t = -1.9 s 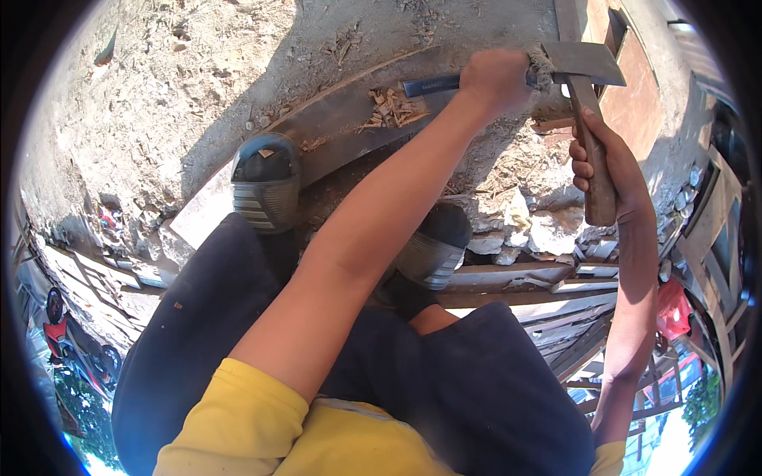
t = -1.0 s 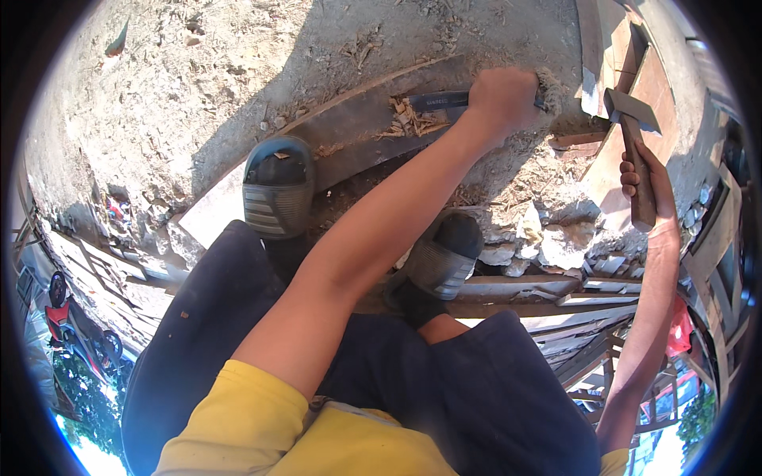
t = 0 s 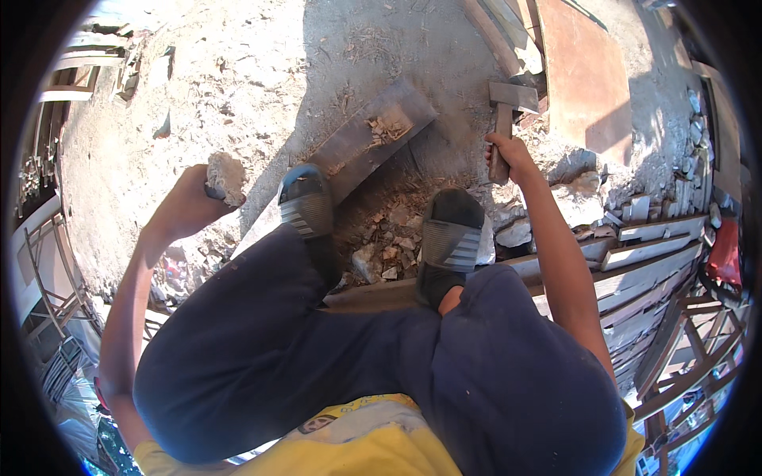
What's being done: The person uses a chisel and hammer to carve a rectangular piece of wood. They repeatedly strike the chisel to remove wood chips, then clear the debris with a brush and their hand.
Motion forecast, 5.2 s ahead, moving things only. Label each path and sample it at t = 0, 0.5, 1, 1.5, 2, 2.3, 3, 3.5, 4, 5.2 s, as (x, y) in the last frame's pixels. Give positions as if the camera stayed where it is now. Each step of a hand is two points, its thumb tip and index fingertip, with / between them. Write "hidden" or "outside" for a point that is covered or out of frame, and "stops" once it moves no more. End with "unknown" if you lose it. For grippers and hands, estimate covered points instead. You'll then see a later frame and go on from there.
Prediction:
chisel with frayed wooden handle: (218, 184) (274, 160) (387, 80) (343, 93) (367, 85) (339, 84) (411, 117) (436, 106) (410, 111) (349, 80)
hatchet with wooden handle: (504, 123) (504, 123) (507, 130) (504, 127) (502, 122) (504, 121) (505, 120) (506, 140) (515, 152) (499, 157)
left hand: (241, 199)/(234, 187) (312, 159)/(301, 157) (409, 52)/(396, 61) (355, 61)/(342, 76) (390, 54)/(377, 64) (362, 61)/(355, 78) (447, 124)/(442, 102) (449, 122)/(440, 88) (453, 118)/(433, 92) (366, 66)/(354, 54)
right hand: (487, 137)/(487, 143) (489, 149)/(493, 155) (491, 155)/(497, 160) (490, 141)/(492, 152) (491, 131)/(491, 141) (494, 126)/(490, 134) (500, 118)/(497, 125) (504, 125)/(502, 132) (509, 121)/(498, 127) (493, 163)/(495, 171)

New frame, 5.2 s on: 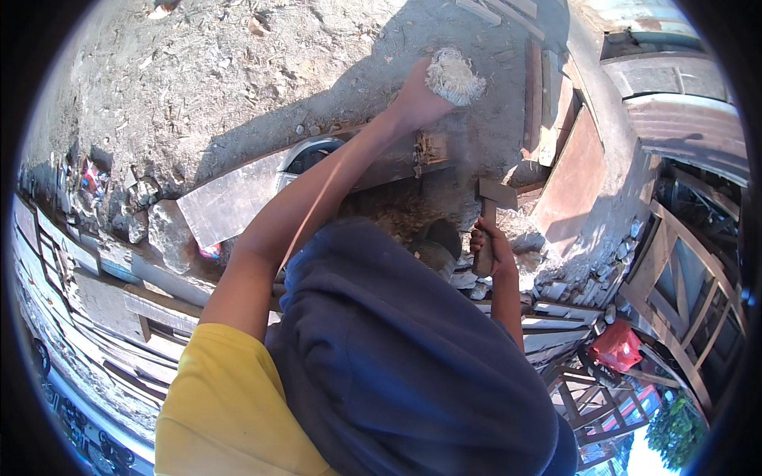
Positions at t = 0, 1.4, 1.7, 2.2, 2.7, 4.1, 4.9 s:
chisel with frayed wooden handle: (443, 95) (435, 164) (457, 149) (408, 96) (433, 118) (465, 149) (461, 145)
hatchet with wooden handle: (488, 217) (480, 225) (477, 218) (476, 215) (477, 217) (541, 216) (643, 245)
left hand: (473, 100)/(464, 77) (476, 177)/(487, 161) (472, 151)/(477, 135) (433, 93)/(430, 82) (456, 121)/(450, 111) (479, 166)/(492, 143) (491, 165)/(493, 143)
right hand: (481, 219)/(478, 226) (469, 223)/(468, 231) (462, 217)/(457, 222) (465, 219)/(460, 223) (465, 219)/(462, 228) (520, 241)/(516, 250) (631, 284)/(605, 268)

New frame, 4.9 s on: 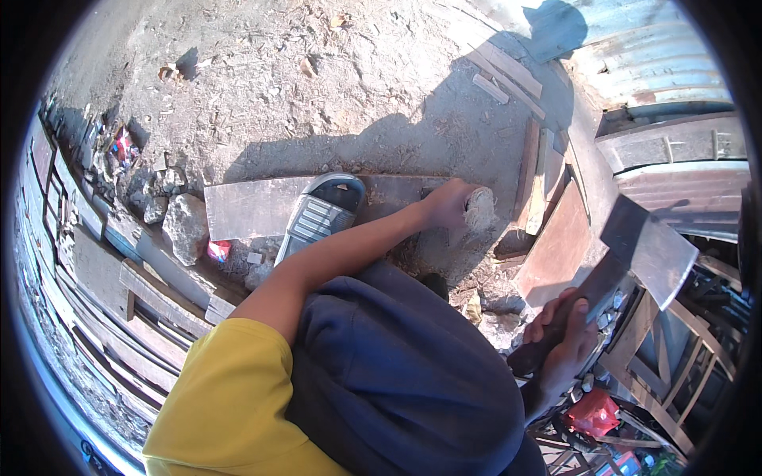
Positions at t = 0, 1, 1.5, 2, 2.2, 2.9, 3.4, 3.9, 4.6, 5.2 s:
chisel with frayed wooden handle: (462, 205) (407, 173) (420, 184) (449, 221) (467, 227) (459, 217) (463, 216) (460, 211) (468, 211) (411, 174)
hatchet with wooden handle: (605, 280) (469, 291) (464, 290) (462, 289) (502, 296) (521, 278) (499, 268) (583, 317) (692, 390) (482, 288)
left hand: (484, 224)/(488, 206) (420, 160)/(415, 156) (441, 173)/(439, 174) (464, 238)/(468, 227) (477, 248)/(481, 230) (474, 235)/(476, 216) (475, 229)/(484, 204) (474, 225)/(481, 200) (476, 227)/(486, 202) (431, 168)/(422, 169)
right hand: (594, 311)/(573, 303) (450, 294)/(445, 301) (446, 294)/(440, 302) (448, 292)/(442, 302) (483, 301)/(476, 311) (495, 304)/(495, 309) (509, 290)/(509, 286) unknown

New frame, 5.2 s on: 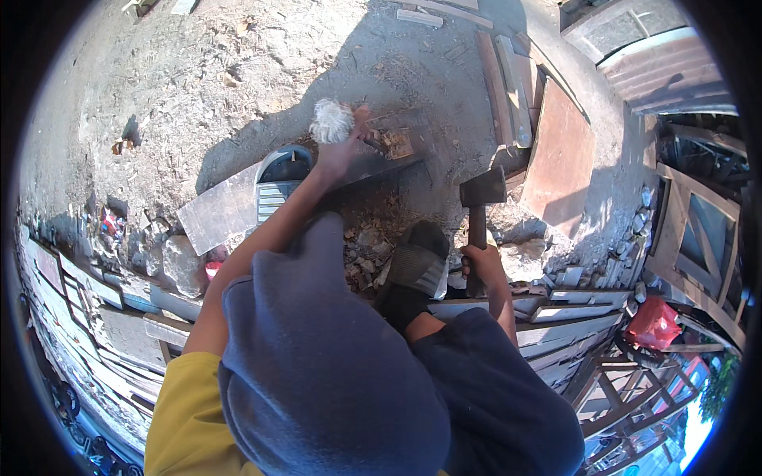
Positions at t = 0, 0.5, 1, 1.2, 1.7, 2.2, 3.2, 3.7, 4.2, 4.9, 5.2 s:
chisel with frayed wooden handle: (348, 131) (287, 154) (283, 165) (285, 168) (282, 171) (282, 171) (283, 170) (282, 171) (282, 170) (179, 159) (196, 190)
hatchet with wooden handle: (477, 220) (504, 214) (492, 230) stops
left hand: (366, 116)/(357, 121) (302, 114)/(290, 128) (302, 138)/(291, 152) stops
right hand: (463, 248)/(466, 254) (466, 205)/(484, 201) (373, 150)/(388, 147) (377, 149)/(388, 148) (443, 112)/(443, 110) (381, 153)/(394, 132) (377, 136)/(383, 137) (409, 122)/(408, 121) (372, 144)/(377, 122) (401, 150)/(396, 108) (406, 160)/(395, 130)

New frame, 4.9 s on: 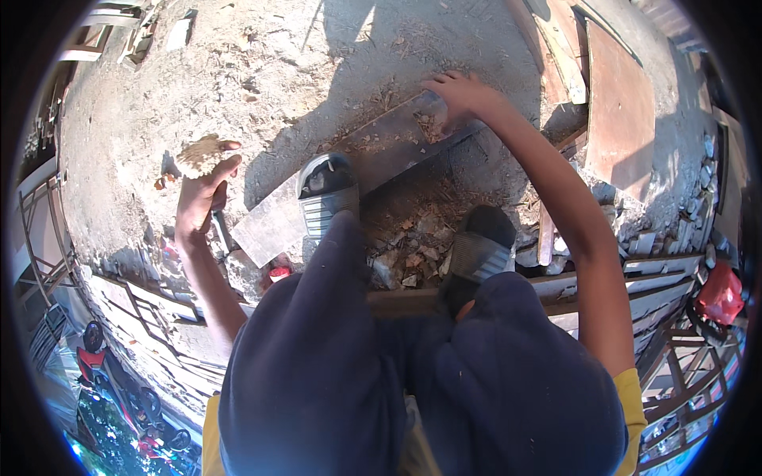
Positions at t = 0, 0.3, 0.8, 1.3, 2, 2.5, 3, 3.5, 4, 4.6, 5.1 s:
chisel with frayed wooden handle: (213, 193) (245, 208) (263, 192) (252, 212) (224, 171) (242, 179) (244, 165) (229, 145) (246, 197) (208, 140) (479, 76)
hatchet with wooden handle: (547, 224) (547, 224) (547, 224) (547, 224) (547, 224) (547, 224) (547, 224) (547, 224) (547, 224) (566, 203) (548, 199)
dark wooden plank with rectangular notch: (361, 161) (350, 172) (365, 184) (355, 177) (316, 107) (340, 126) (350, 141) (339, 113) (364, 146) (372, 158) (372, 158)
left hand: (240, 160)/(238, 153) (257, 231)/(246, 205) (263, 217)/(274, 187) (258, 235)/(258, 201) (216, 192)/(207, 158) (246, 193)/(243, 151) (243, 184)/(232, 162) (244, 156)/(226, 160) (264, 204)/(251, 197) (249, 137)/(245, 134) (516, 82)/(495, 82)
right hand: (446, 126)/(429, 82) (453, 136)/(436, 104) (468, 167)/(468, 145) (464, 155)/(452, 134) (472, 82)/(465, 51) (464, 135)/(457, 113) (473, 120)/(463, 98) (468, 108)/(476, 100) (489, 137)/(487, 132) (552, 176)/(557, 168) (530, 217)/(545, 204)

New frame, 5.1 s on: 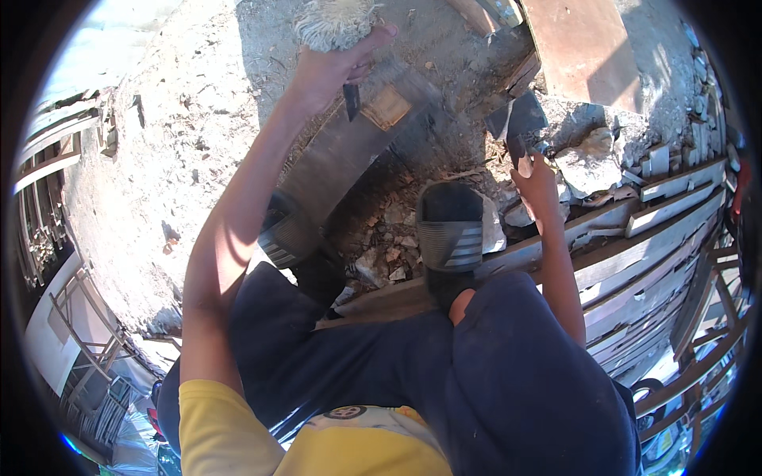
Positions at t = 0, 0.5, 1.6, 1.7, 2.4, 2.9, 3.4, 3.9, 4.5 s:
chisel with frayed wooden handle: (345, 57) (333, 76) (358, 88) (356, 87) (393, 85) (384, 85) (392, 78) (329, 104) (312, 100)
hatchet with wooden handle: (519, 149) (513, 158) (525, 149) (528, 149) (310, 219) (343, 160) hidden (492, 163) (517, 176)
left hand: (386, 41)/(373, 52) (353, 42)/(348, 53) (374, 80)/(347, 62) (382, 78)/(352, 59) (405, 75)/(392, 71) (403, 68)/(385, 65) (406, 67)/(390, 60) (337, 78)/(331, 80) (308, 66)/(314, 82)
right hand: (513, 173)/(529, 154) (503, 170)/(499, 171) (504, 147)/(508, 154) (512, 130)/(514, 140) (517, 125)/(532, 145) (455, 140)/(472, 151) unknown

